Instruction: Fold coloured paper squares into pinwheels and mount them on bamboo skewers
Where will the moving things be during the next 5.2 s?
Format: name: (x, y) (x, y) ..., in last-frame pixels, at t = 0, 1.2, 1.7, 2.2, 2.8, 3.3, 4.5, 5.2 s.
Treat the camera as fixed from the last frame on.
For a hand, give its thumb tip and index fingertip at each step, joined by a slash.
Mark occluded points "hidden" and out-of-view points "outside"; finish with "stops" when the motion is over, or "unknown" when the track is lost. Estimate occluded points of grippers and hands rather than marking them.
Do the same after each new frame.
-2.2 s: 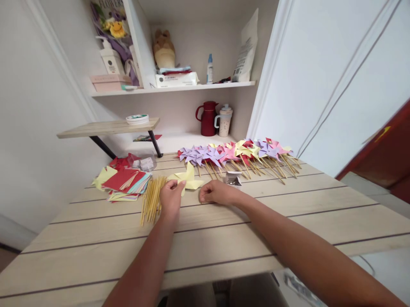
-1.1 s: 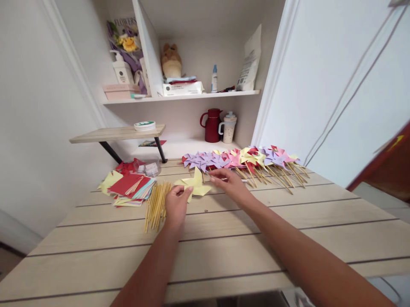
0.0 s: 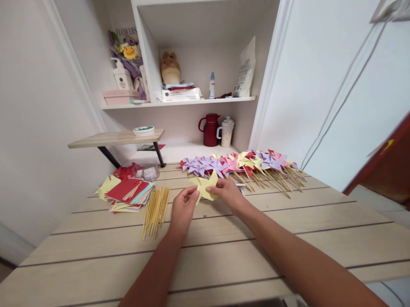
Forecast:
yellow paper pinwheel: (204, 187) (201, 190) (195, 190) (186, 188) (186, 189) (186, 189) (188, 190) (193, 189)
small metal pin: (205, 217) (205, 217) (205, 217) (205, 217) (204, 215) (205, 216) (204, 217) (204, 198)
left hand: (201, 192)/(199, 188) (201, 194)/(198, 196) (196, 192)/(194, 195) (186, 190)/(184, 194) (185, 191)/(184, 194) (187, 191)/(184, 194) (188, 191)/(186, 196) (194, 191)/(191, 195)
right hand: (206, 190)/(206, 190) (203, 193)/(201, 192) (204, 189)/(205, 189) (208, 211)/(206, 211) (208, 218)/(208, 214) (207, 220)/(206, 215) (207, 218)/(205, 218) (204, 197)/(205, 198)

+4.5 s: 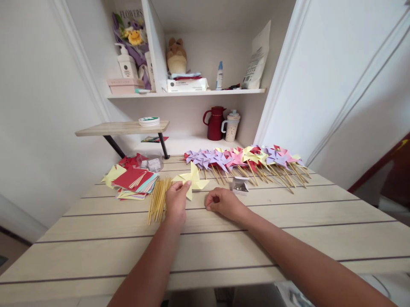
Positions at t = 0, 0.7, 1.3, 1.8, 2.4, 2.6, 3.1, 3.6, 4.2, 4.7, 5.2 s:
yellow paper pinwheel: (192, 181) (197, 180) (205, 179) (205, 179) (207, 185) stops
small metal pin: (207, 207) (208, 189) (208, 187) stops
left hand: (192, 182)/(189, 186) (198, 182)/(195, 186) (204, 185)/(202, 191) (204, 185)/(204, 191) (204, 186)/(205, 189) (203, 185)/(205, 187) (202, 184)/(205, 185) (202, 184)/(205, 185) (203, 185)/(208, 188) stops
right hand: (209, 208)/(208, 208) (208, 187)/(209, 188) (210, 186)/(211, 189) (210, 186)/(212, 189) (210, 187)/(212, 190) (210, 186)/(212, 189) (210, 185)/(213, 169) (209, 184)/(208, 187) (210, 180)/(212, 190) (210, 183)/(210, 185) (210, 183)/(211, 187)

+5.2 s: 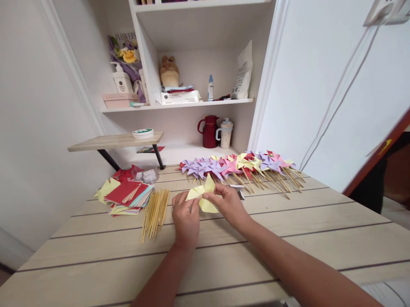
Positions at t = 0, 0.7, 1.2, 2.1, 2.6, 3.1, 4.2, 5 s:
yellow paper pinwheel: (203, 194) (203, 193) (205, 191) (203, 191) (206, 193) (206, 194) (207, 201) (221, 183)
left hand: (198, 197)/(202, 198) (199, 196)/(198, 196) (199, 195)/(199, 195) (200, 196)/(200, 194) (203, 196)/(202, 196) (205, 195)/(203, 199) (199, 197)/(202, 196) (195, 199)/(199, 190)
right hand: (204, 194)/(206, 198) (205, 194)/(208, 199) (206, 193)/(207, 196) (210, 185)/(211, 195) (207, 197)/(208, 190) (209, 188)/(208, 194) (211, 198)/(208, 200) (218, 185)/(221, 185)

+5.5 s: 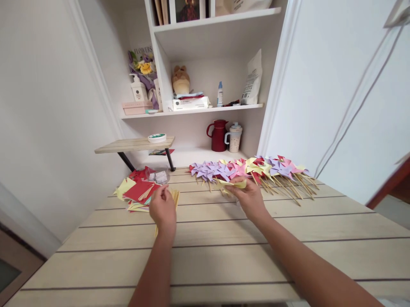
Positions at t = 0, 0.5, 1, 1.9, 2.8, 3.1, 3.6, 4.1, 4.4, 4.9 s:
yellow paper pinwheel: (231, 184) (231, 183) (230, 182) (230, 182) (223, 183) (224, 183) (227, 178) (237, 176) stops
bamboo skewer: hidden hidden hidden (206, 207) (210, 205) (212, 207) (212, 202) (207, 203) (205, 197) (203, 198)
left hand: (166, 191)/(170, 186) (173, 200)/(177, 202) (174, 202)/(179, 203) (201, 210)/(204, 212) (206, 207)/(207, 210) (210, 209)/(211, 203) (209, 204)/(212, 207) (208, 194)/(211, 200) (207, 193)/(210, 198) (205, 193)/(207, 196)
right hand: (226, 187)/(230, 186) (226, 186)/(231, 186) (227, 186)/(231, 186) (229, 184)/(232, 185) (224, 185)/(225, 182) (224, 185)/(226, 184) (229, 181)/(230, 179) (237, 181)/(236, 175) (237, 182)/(235, 176) (237, 183)/(235, 179)

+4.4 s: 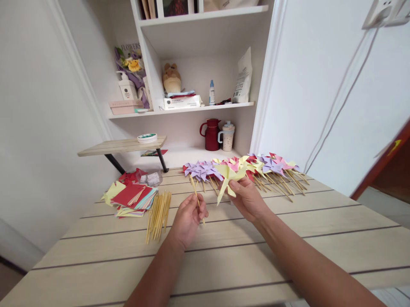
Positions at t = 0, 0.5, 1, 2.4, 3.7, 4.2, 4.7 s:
yellow paper pinwheel: (230, 177) (229, 176) (228, 177) (213, 207) stops
bamboo skewer: (197, 199) (196, 200) (194, 199) (207, 200) (213, 199) stops
left hand: (199, 195)/(203, 199) (198, 195)/(200, 198) (196, 193)/(198, 196) (201, 206)/(209, 202) (200, 208)/(210, 203) stops
right hand: (230, 182)/(227, 176) (230, 183)/(228, 179) (228, 184)/(227, 179) (226, 202)/(218, 205) (226, 204)/(221, 205) stops

